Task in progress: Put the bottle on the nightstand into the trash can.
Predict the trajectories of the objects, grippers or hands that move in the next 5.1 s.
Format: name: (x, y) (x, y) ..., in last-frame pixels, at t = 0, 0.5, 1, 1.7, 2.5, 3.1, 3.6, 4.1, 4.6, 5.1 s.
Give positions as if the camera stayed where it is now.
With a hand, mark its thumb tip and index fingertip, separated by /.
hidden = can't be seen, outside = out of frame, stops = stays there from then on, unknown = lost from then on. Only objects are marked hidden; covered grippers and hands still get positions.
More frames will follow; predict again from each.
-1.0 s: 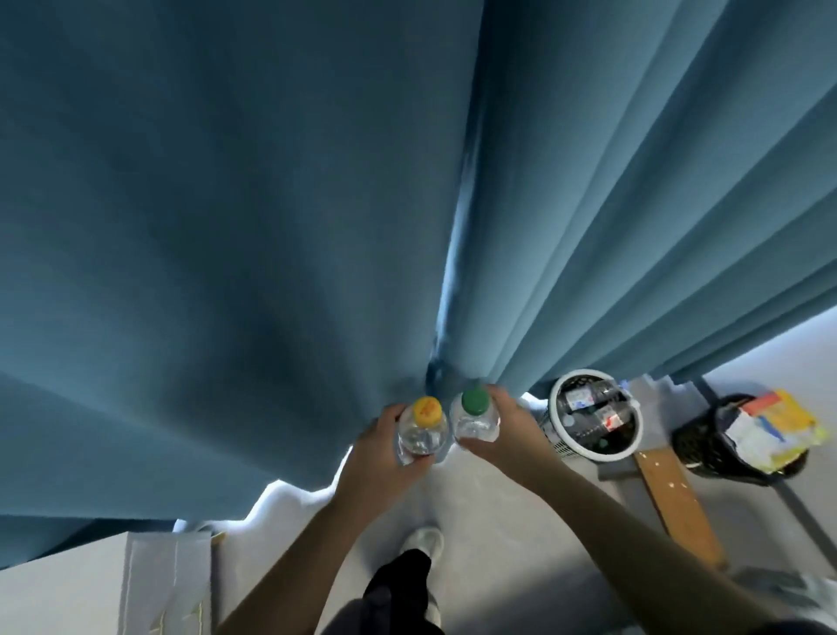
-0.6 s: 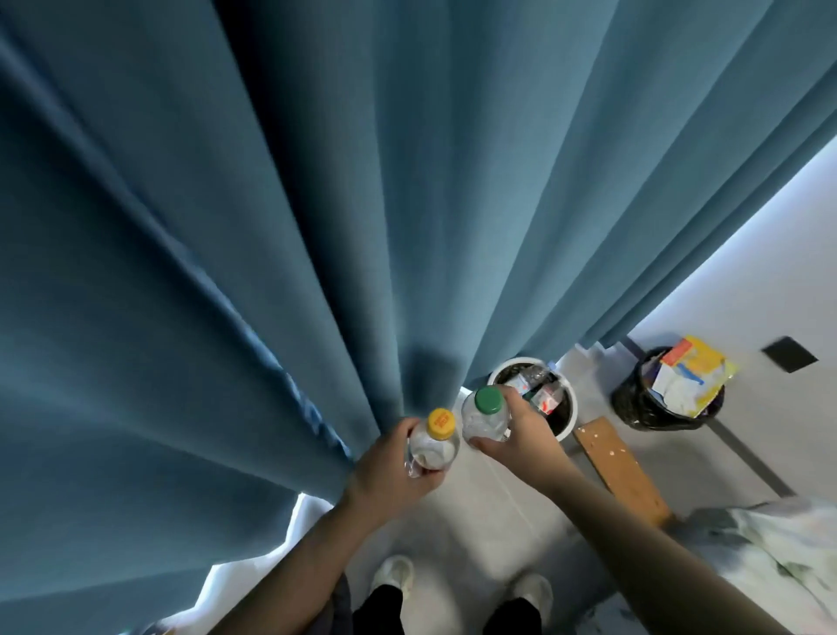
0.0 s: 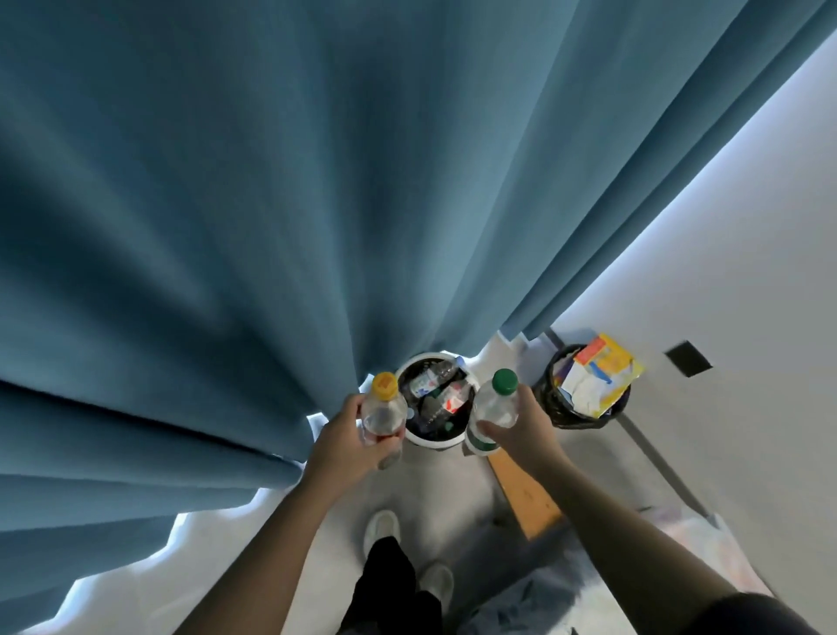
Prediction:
clear bottle with yellow cap and red label: (383, 414) (406, 369) (412, 379) (446, 388) (460, 410) (483, 386) stops
clear bottle with green cap and green label: (493, 411) (469, 391) (445, 385) (462, 366) stops
white-rimmed trash basket: (435, 399) (435, 399) (435, 399) (435, 399) (435, 399) (434, 392) (449, 382) (450, 380) stops
black trash bin with yellow packaging: (586, 385) (586, 385) (586, 385) (586, 385) (586, 385) (586, 385) (588, 384) (565, 364) (534, 357) (533, 349)
left hand: (403, 438)/(376, 411) (417, 387)/(398, 368) (419, 391)/(405, 375) (455, 396)/(443, 377) (445, 408)/(434, 402) (420, 420)/(410, 413) (438, 408)/(424, 404) (440, 406)/(429, 399) (440, 404)/(432, 402) (451, 402)/(443, 399)
right hand: (478, 428)/(502, 393) (462, 392)/(479, 374) (440, 381)/(450, 377) (467, 392)/(471, 394) (481, 385)/(478, 383) (515, 389)/(516, 394) (564, 397)/(567, 408) (556, 394)/(558, 396) (543, 386)/(541, 385) (545, 377)/(546, 375)

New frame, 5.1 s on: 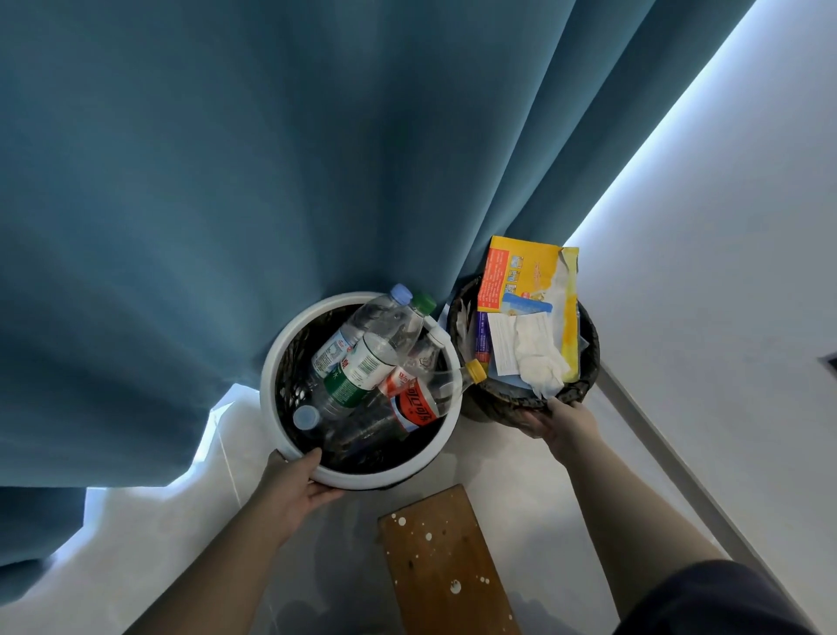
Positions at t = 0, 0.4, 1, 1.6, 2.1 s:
white-rimmed trash basket: (361, 390) (388, 366) (405, 359) (425, 353) (426, 352)
black trash bin with yellow packaging: (523, 342) (532, 327) (546, 322) (561, 319) (563, 319)
left hand: (325, 451)/(316, 441) (353, 420)/(346, 413) (365, 411)/(353, 394) (382, 400)/(368, 384) (380, 404)/(354, 370)
right hand: (545, 402)/(546, 396) (556, 383)/(562, 378) (557, 380)/(555, 383) (568, 383)/(576, 378) (563, 386)/(583, 362)

